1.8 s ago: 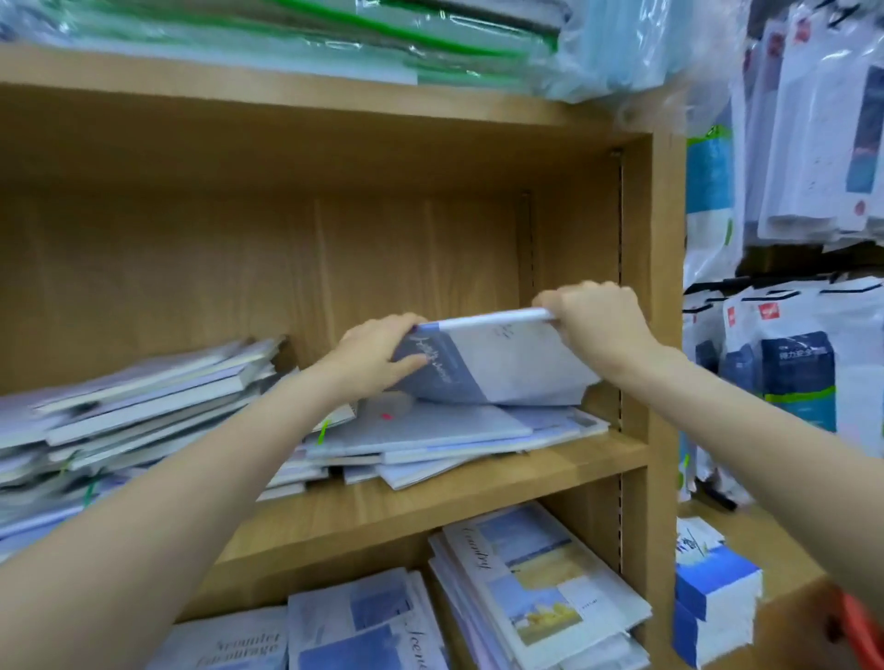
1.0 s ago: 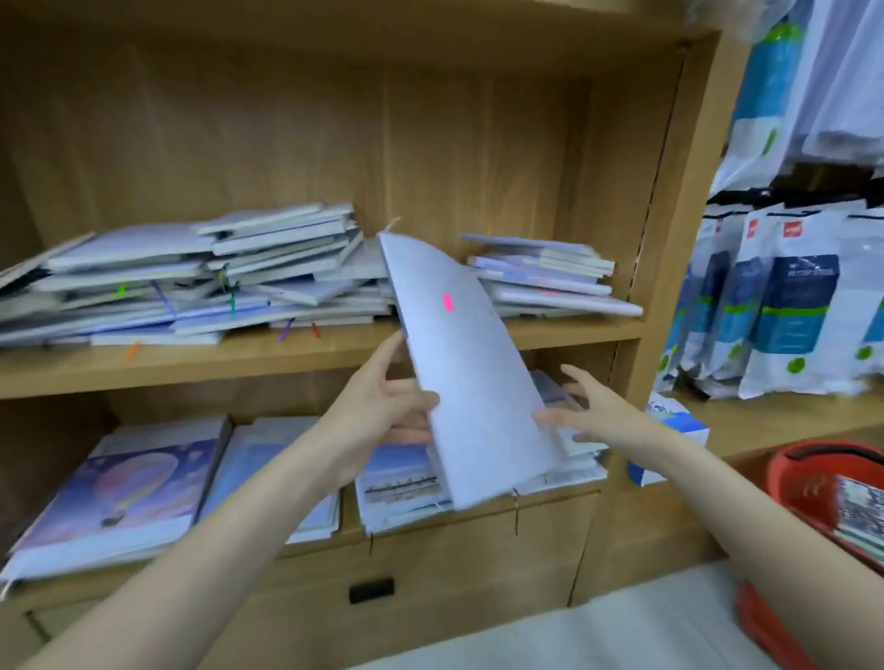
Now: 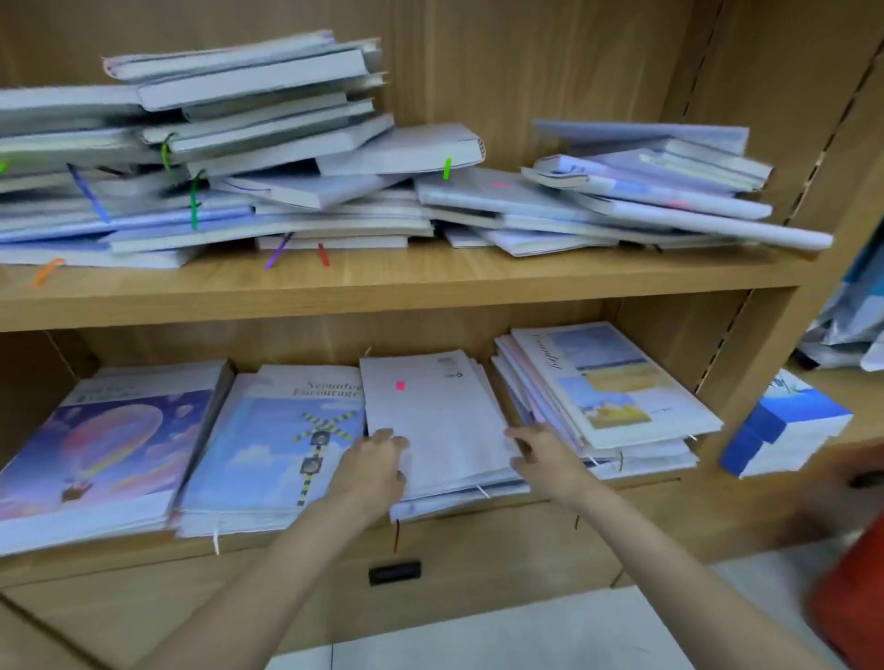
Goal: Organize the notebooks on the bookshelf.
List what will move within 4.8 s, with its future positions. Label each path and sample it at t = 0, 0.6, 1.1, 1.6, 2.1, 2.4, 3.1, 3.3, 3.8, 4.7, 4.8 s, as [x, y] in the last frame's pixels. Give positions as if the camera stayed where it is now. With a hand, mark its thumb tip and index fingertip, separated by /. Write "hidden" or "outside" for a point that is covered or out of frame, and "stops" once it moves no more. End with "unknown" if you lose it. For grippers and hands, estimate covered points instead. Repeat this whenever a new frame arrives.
grid-patterned Good Fortune notebook: [504, 196] [504, 196] [600, 204] [561, 201] [558, 249] [473, 361] [441, 426] [438, 421] [450, 422] stops
small stack of lavender notebooks: [663, 187] [652, 175] [635, 152] [631, 152] [644, 176] [654, 187] [654, 187] [654, 187] [648, 183] [631, 163] [626, 162]
blue Ferris wheel notebook: hidden hidden hidden hidden hidden hidden hidden hidden [588, 220] [643, 195] [657, 201]
left hand: [392, 461]/[405, 430] [521, 221]/[527, 223] [579, 193]/[563, 184] [529, 195]/[547, 201] [473, 265]/[507, 260] [375, 367]/[435, 348] [364, 470]/[376, 441] [373, 484]/[389, 469] [525, 217]/[528, 195] [527, 176]/[549, 179] [530, 192]/[549, 201]
right hand: [510, 458]/[503, 428] [707, 225]/[689, 183] [685, 162]/[679, 132] [701, 136]/[687, 127] [689, 228]/[656, 212] [578, 363]/[589, 335] [484, 431]/[508, 399] [498, 456]/[507, 430] [661, 231]/[667, 201] [709, 175]/[713, 183] [721, 164]/[727, 168]

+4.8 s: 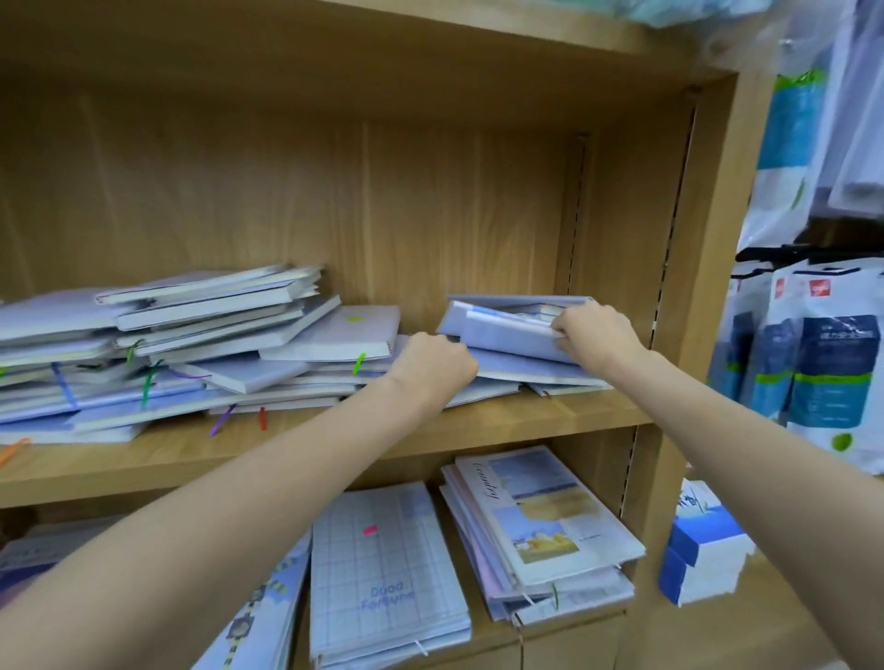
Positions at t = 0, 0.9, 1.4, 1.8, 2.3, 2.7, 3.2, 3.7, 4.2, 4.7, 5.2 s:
small stack of lavender notebooks: [518, 326] hidden hidden [542, 351] stops
blue Ferris wheel notebook: [528, 367] [509, 326] [522, 320] [431, 614] [359, 585] [351, 547] [370, 527] [377, 547] stops
left hand: [431, 363]/[450, 367] [372, 432]/[382, 372] [354, 346]/[370, 356] [240, 585]/[298, 627] [245, 613]/[251, 618] [208, 533]/[235, 529] [265, 588]/[312, 552] [392, 646]/[418, 626] outside outside outside
right hand: [578, 334]/[576, 342] [542, 293]/[540, 297] [567, 253]/[555, 249] [444, 515]/[473, 501] [438, 534]/[434, 526] [435, 503]/[420, 489] [469, 553]/[436, 564] [522, 610]/[501, 600] outside outside outside

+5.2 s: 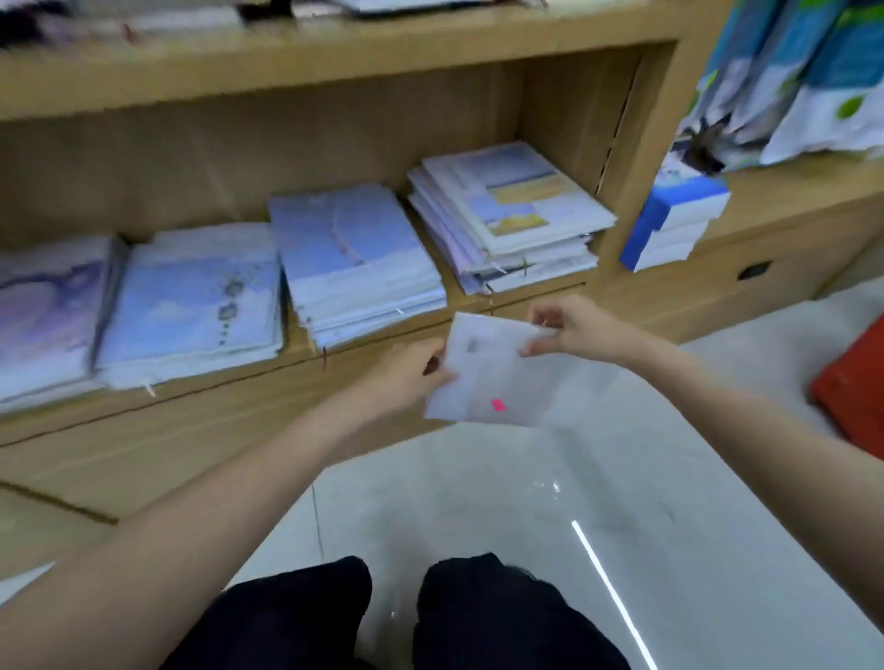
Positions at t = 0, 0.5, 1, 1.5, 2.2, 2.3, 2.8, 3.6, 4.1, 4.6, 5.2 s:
small white notebook with pink sticker: [518, 373] outside hidden outside outside stops
left hand: [454, 368]/[444, 370] outside outside outside outside outside outside outside outside outside outside
right hand: [517, 357]/[538, 340] outside outside outside outside outside outside outside outside outside outside

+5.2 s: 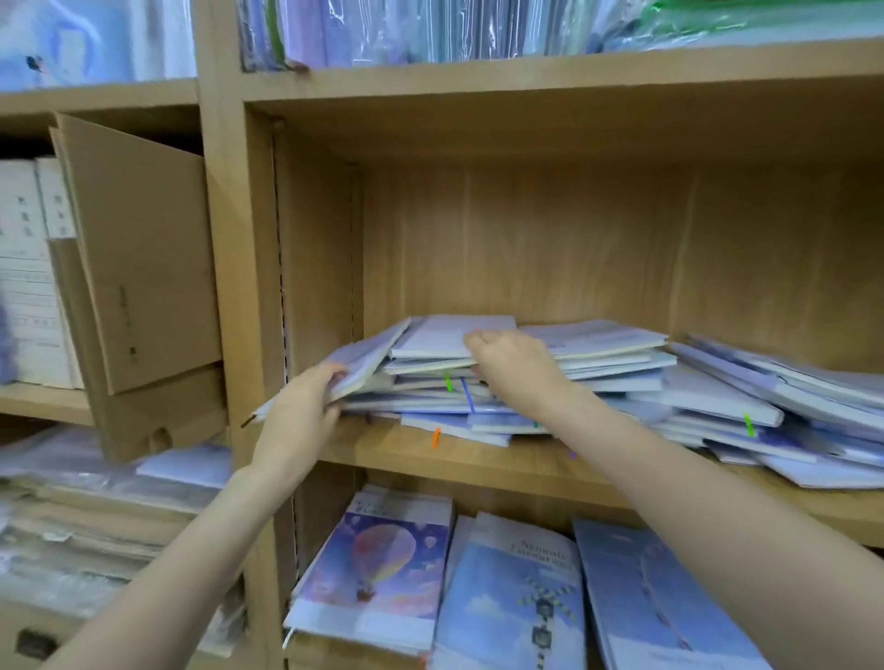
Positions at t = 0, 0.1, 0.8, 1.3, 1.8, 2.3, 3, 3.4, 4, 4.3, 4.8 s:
thin blue landscape notebook: [352, 365] [355, 358] [324, 283] [372, 339] [385, 347] [385, 338] [374, 369] stops
plain lavender notebook: [453, 336] [452, 336] [551, 243] [623, 326] [599, 339] stops
blue watercolor Encourage notebook: [536, 423] [536, 423] [536, 423] [536, 423] [502, 421] [513, 405] [565, 397] [605, 476] [604, 395] [635, 413] outside
left hand: [336, 399]/[344, 366] [332, 379]/[341, 357] [294, 301]/[304, 294] [462, 378]/[438, 329] [448, 419]/[488, 355] [438, 419]/[484, 337] [457, 387]/[529, 346] [486, 435]/[516, 382] [508, 454]/[531, 376] [503, 432]/[543, 416] outside
right hand: [483, 354]/[471, 336] [493, 353]/[474, 343] [629, 271]/[594, 244] [558, 408]/[541, 342] [523, 426]/[507, 412] [556, 431]/[539, 419] [629, 389]/[618, 388] [681, 521]/[663, 494] [686, 358]/[697, 336] [761, 361]/[791, 354] outside

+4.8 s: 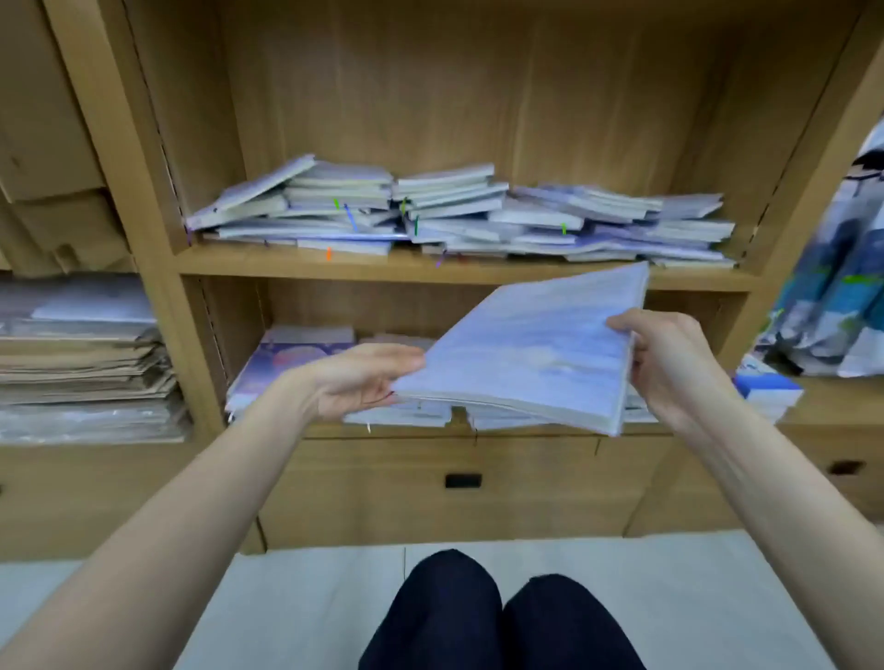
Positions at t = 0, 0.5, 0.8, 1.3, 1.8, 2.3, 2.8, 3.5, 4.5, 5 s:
plain lavender notebook: [446, 174] [446, 174] [446, 174] [446, 174] [446, 174] [446, 174] [440, 136] [435, 158] stops
blue watercolor Encourage notebook: [532, 348] [419, 347] [400, 371] [404, 381] stops
stack of small white-edged notebooks: [453, 199] [453, 199] [453, 199] [453, 199] [453, 199] [453, 199] [453, 166] [440, 180] stops
large lavender notebook with green sticker: hidden hidden hidden hidden hidden hidden [491, 225] [485, 226] [431, 234] [478, 238]
purple CLOUD balloon notebook: hidden hidden hidden hidden hidden hidden hidden hidden [544, 188] [443, 338]
left hand: [431, 371]/[434, 366] [362, 352]/[361, 342] [361, 403]/[369, 388] [356, 262]/[371, 241] [375, 245]/[374, 204] [376, 224]/[378, 209] [423, 262]/[431, 237] [418, 243]/[416, 232] [410, 235]/[408, 232] [378, 369]/[391, 373]
right hand: [598, 323]/[603, 342] [463, 352]/[472, 345] [437, 406]/[436, 401] [485, 229]/[474, 232] [448, 203]/[447, 162] [460, 193]/[465, 161] [493, 163]/[501, 159] [506, 199]/[519, 212] [586, 140]/[587, 131] [506, 310]/[513, 299]

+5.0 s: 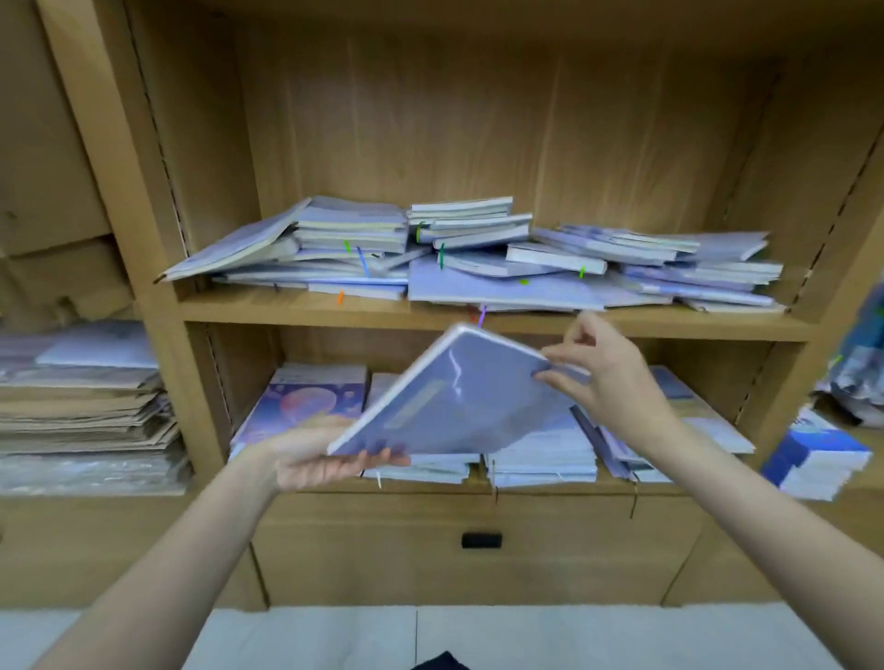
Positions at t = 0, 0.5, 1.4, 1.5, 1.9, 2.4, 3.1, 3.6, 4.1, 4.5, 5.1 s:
thin blue landscape notebook: [238, 242] [238, 242] [257, 239] [259, 271] [256, 257] [305, 122] [326, 183] [338, 201] [338, 201] [329, 198] [334, 192]
purple CLOUD balloon notebook: [463, 398] [423, 407] [430, 411] stops
bunch of thin cream-edged notebooks: [352, 221] [352, 221] [352, 221] [352, 221] [352, 221] [352, 221] [352, 221] [352, 221] [352, 221] [332, 219] [335, 211]
left hand: [389, 443]/[404, 440] [377, 423]/[376, 411] [242, 277]/[262, 259] [263, 336]/[280, 305] [303, 348]/[263, 260] [236, 262]/[219, 218] [252, 250]/[242, 242] [309, 247]/[286, 212] [309, 246]/[297, 210] [295, 254]/[291, 215] [300, 208]/[302, 219]
right hand: [534, 372]/[541, 359] [466, 418]/[458, 417] [323, 234]/[320, 251] [309, 266]/[304, 275] [313, 269]/[294, 242] [350, 124]/[370, 104] [345, 186]/[358, 211] [331, 223]/[355, 215] [339, 221]/[366, 224] [367, 219]/[362, 212] [347, 230]/[364, 203]

